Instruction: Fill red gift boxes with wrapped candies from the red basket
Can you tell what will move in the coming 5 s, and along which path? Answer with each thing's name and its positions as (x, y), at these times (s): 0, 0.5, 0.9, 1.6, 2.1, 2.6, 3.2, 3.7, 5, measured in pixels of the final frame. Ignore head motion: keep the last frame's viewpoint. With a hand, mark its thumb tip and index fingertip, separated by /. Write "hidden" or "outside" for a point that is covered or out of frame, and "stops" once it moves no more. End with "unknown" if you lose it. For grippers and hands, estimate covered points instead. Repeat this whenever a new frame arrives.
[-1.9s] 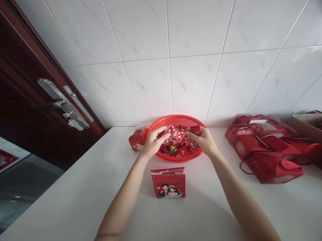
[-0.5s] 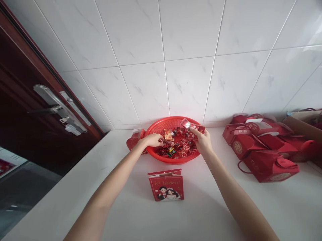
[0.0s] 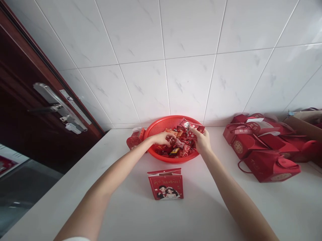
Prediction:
bunch of red wrapped candies: (192, 127) (192, 127) (192, 127) (192, 128) (192, 127) (193, 127) (187, 129) (182, 140) (194, 143)
red and white wrapped candy: (171, 139) (169, 131) (167, 138) hidden hidden hidden hidden hidden hidden
small dark red wrapped candy: hidden hidden hidden hidden hidden hidden (168, 129) (147, 135) hidden
left hand: (170, 147)/(175, 141) (174, 135)/(175, 129) (172, 133)/(170, 128) (178, 158)/(185, 144) (175, 149)/(177, 145) (178, 148)/(181, 148) (175, 131)/(174, 132) (158, 134)/(154, 136) (157, 165)/(159, 164)
right hand: (189, 126)/(191, 126) (189, 126)/(192, 125) (189, 126)/(191, 125) (189, 126)/(192, 126) (189, 126)/(192, 126) (190, 126)/(193, 125) (185, 128)/(186, 128) (177, 147)/(178, 137) (187, 145)/(190, 138)

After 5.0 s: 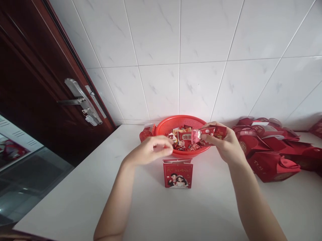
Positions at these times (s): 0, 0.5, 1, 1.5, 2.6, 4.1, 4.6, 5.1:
red gift box with bride and groom picture: (178, 174) (180, 168) (180, 164) stops
bunch of red wrapped candies: (207, 134) (211, 138) (199, 148) (190, 151) (193, 153) (193, 149) (184, 157) (196, 149)
left hand: (174, 151)/(174, 152) (173, 154)/(179, 153) (176, 166)/(184, 153) (175, 171)/(184, 150) (176, 176)/(187, 152) (176, 176)/(183, 151) (175, 172)/(184, 153) (175, 175)/(186, 151)
right hand: (202, 135)/(203, 130) (205, 142)/(206, 135) (198, 149)/(195, 145) (188, 154)/(184, 153) (195, 154)/(190, 155) (188, 146)/(186, 143) (182, 155)/(175, 157) (197, 150)/(198, 148)

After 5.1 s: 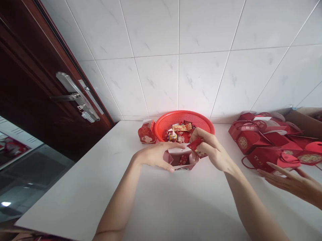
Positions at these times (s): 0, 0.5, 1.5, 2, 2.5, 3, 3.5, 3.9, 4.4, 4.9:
red gift box with bride and groom picture: (181, 160) (181, 160) (180, 160) (179, 161) (178, 161) (179, 161) (180, 161) (182, 159) (182, 162) (187, 158)
bunch of red wrapped candies: (196, 146) (188, 150) (182, 160) (182, 160) (182, 160) (182, 160) (182, 160) hidden hidden hidden
left hand: (174, 172)/(185, 148) (174, 171)/(182, 145) (175, 174)/(185, 146) (176, 180)/(189, 148) (175, 179)/(188, 149) (177, 180)/(192, 150) (178, 179)/(192, 149) (178, 163)/(188, 145) (174, 140)/(180, 131) (179, 140)/(179, 126)
right hand: (197, 147)/(197, 145) (189, 147)/(191, 148) (189, 150)/(184, 154) (189, 167)/(187, 174) (191, 169)/(194, 173) (186, 171)/(189, 175) (192, 160)/(192, 160) (196, 155)/(191, 148) (189, 147)/(185, 136) (194, 140)/(192, 138)

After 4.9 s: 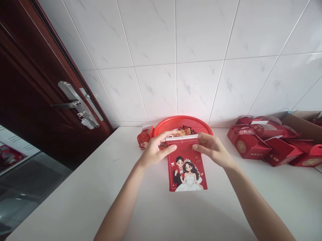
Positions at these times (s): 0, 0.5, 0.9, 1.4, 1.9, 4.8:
red gift box with bride and groom picture: (186, 165) (188, 166) (187, 166) (187, 167) (194, 180) hidden
left hand: (178, 146)/(178, 132) (177, 145)/(179, 134) (177, 144)/(179, 134) (177, 144)/(179, 139) (186, 161)/(186, 156) unknown
right hand: (192, 146)/(190, 144) (195, 144)/(190, 137) (194, 144)/(189, 134) (193, 147)/(189, 140) (198, 154)/(195, 159) (215, 192)/(210, 186)

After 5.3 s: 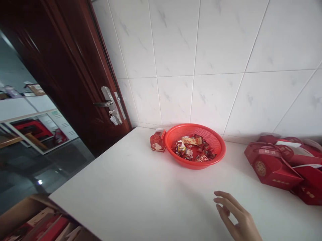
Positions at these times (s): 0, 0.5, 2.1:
cream and red gift box with cartoon couple: hidden (121, 160) (191, 185)
right hand: (217, 207)/(214, 206) (219, 211)/(216, 208) (196, 202)/(202, 181)

